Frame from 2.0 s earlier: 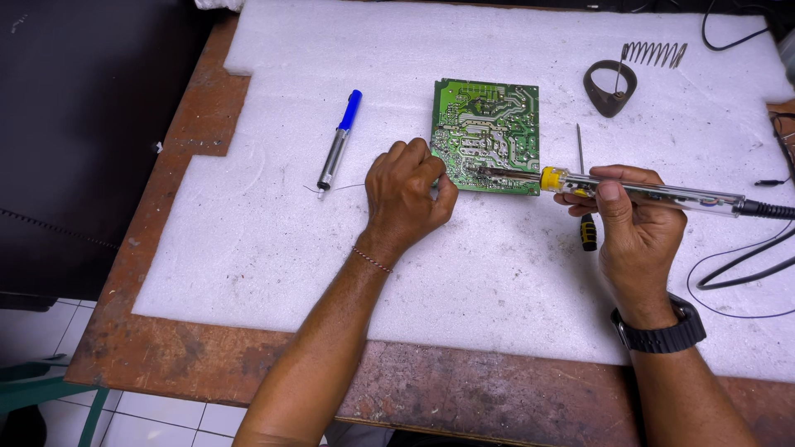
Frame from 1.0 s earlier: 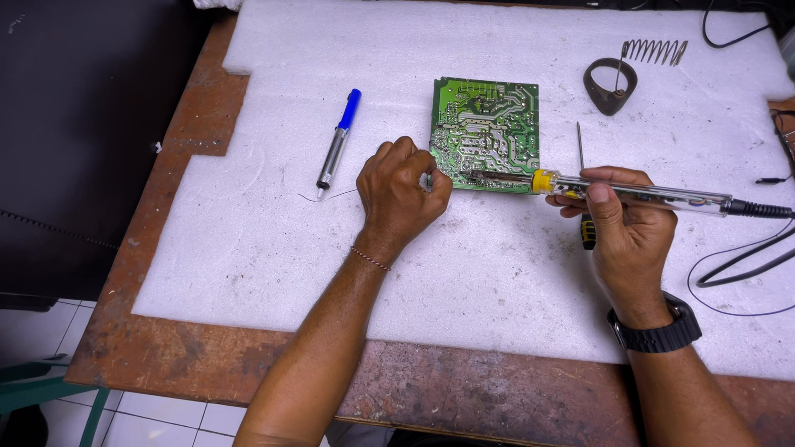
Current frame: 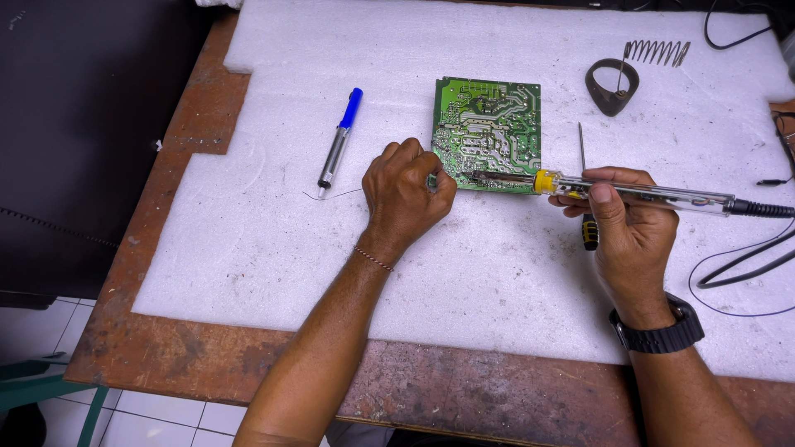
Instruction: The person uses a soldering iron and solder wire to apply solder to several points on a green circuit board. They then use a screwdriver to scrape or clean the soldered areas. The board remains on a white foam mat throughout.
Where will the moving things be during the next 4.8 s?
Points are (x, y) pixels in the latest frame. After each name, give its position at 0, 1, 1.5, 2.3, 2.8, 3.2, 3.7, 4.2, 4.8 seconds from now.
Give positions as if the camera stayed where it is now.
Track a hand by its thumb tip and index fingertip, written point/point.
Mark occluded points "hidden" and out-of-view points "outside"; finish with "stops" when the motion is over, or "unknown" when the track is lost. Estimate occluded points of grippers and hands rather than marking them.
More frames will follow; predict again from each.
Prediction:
soldering iron with clear handle and yellow collar: (616, 192) (615, 195) (614, 201) (618, 212) (619, 210) (619, 210) (605, 211) (601, 213) (621, 214)
right hand: (598, 185)/(589, 176) (594, 188)/(588, 179) (587, 195)/(585, 183) (588, 204)/(587, 192) (591, 203)/(590, 191) (592, 201)/(591, 191) (578, 205)/(578, 192) (576, 209)/(574, 195) (595, 209)/(592, 195)

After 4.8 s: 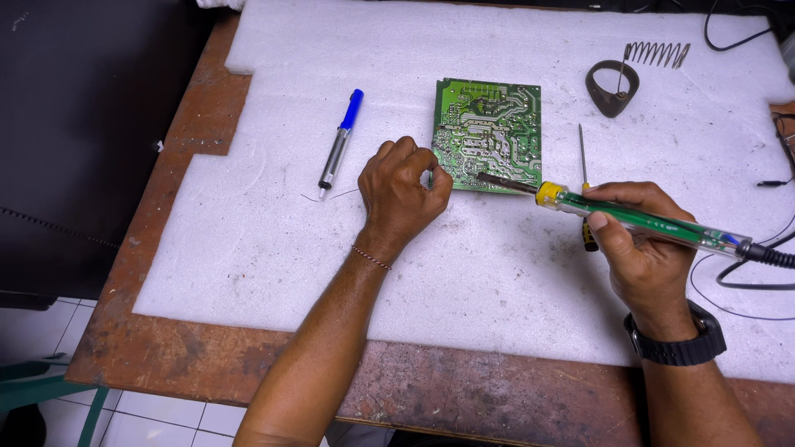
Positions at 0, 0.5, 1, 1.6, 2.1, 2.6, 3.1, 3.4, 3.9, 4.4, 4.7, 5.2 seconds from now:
soldering iron with clear handle and yellow collar: (621, 215) (627, 203) (600, 208) (596, 212) (599, 211) (596, 214) (591, 214) (586, 221) (585, 229) (584, 228) (598, 223) (599, 223)
right hand: (596, 209)/(592, 196) (608, 195)/(600, 179) (572, 205)/(575, 188) (567, 206)/(567, 193) (573, 206)/(573, 192) (570, 209)/(569, 195) (565, 209)/(565, 196) (562, 216)/(560, 202) (558, 223)/(554, 211) (558, 222)/(554, 212) (570, 217)/(568, 206) (572, 216)/(572, 205)

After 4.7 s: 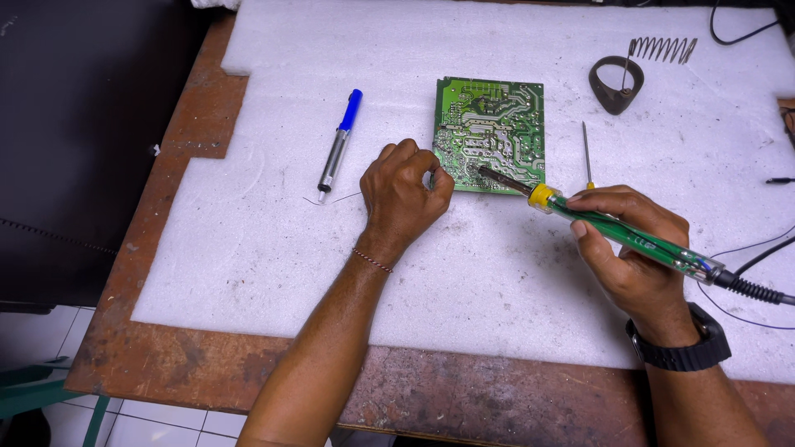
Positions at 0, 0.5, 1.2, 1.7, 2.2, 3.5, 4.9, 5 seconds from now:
soldering iron with clear handle and yellow collar: (605, 225) (606, 225) (591, 228) (593, 226) (596, 225) (589, 229) stops
right hand: (576, 219)/(574, 207) (577, 218)/(577, 207) (562, 221)/(561, 208) (564, 220)/(563, 206) (566, 219)/(565, 204) (562, 223)/(561, 210) stops

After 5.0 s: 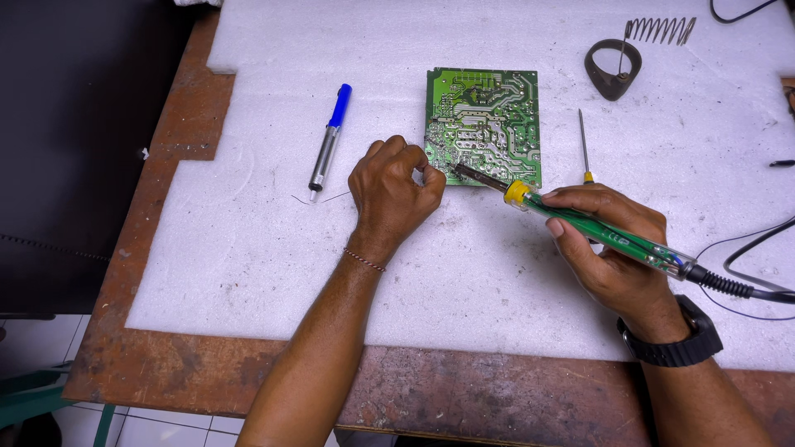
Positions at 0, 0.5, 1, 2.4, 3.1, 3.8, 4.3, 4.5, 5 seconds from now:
right hand: (553, 218)/(550, 202) (551, 221)/(546, 205) (566, 213)/(565, 198) (556, 219)/(554, 199) (565, 214)/(565, 194) (559, 218)/(558, 197) stops

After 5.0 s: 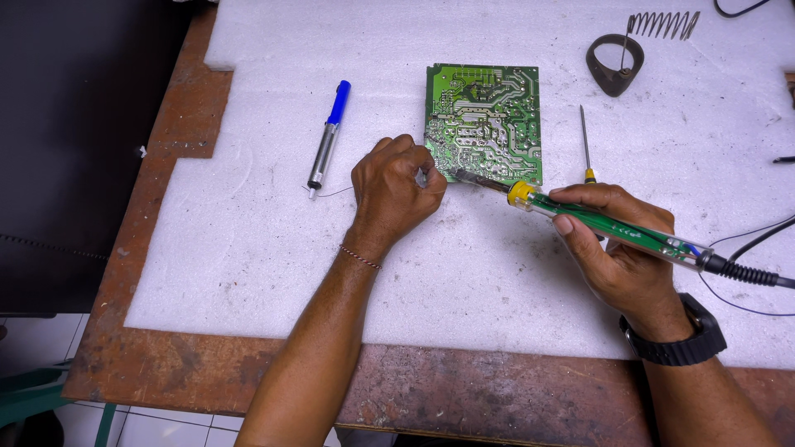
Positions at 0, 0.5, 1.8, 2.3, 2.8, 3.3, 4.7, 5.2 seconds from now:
soldering iron with clear handle and yellow collar: (586, 217) (584, 217) (693, 161) (670, 167) (659, 168) (658, 167) (674, 165) (673, 163)
left hand: (429, 171)/(425, 174) (431, 170)/(426, 176) (408, 139)/(414, 126) (420, 143)/(423, 138) (414, 149)/(423, 136) (419, 147)/(420, 150) (426, 152)/(431, 143) (426, 148)/(430, 142)
right hand: (560, 215)/(559, 195) (558, 215)/(556, 195) (704, 142)/(658, 146) (676, 148)/(637, 151) (665, 148)/(632, 152) (663, 149)/(628, 152) (678, 147)/(645, 147) (680, 145)/(646, 147)

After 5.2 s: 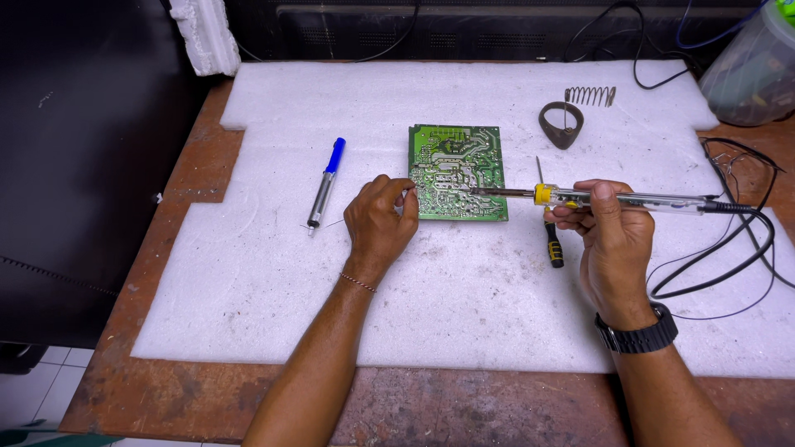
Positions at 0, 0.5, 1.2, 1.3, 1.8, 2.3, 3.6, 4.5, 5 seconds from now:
thin solder wire: (339, 222) (337, 219) (338, 219) (339, 219) (342, 223) (339, 218) (343, 215) (330, 233) (325, 232)
left hand: (409, 193)/(412, 188) (407, 190)/(409, 185) (409, 192)/(408, 187) (409, 193)/(410, 188) (402, 193)/(406, 184) (405, 195)/(410, 185) (413, 199)/(417, 193) (402, 206)/(401, 201) (397, 208)/(403, 201)
right hand: (601, 185)/(580, 187) (603, 185)/(581, 188) (594, 187)/(573, 189) (594, 187)/(574, 188) (590, 184)/(575, 186) (590, 187)/(572, 188) (582, 190)/(565, 193) stops

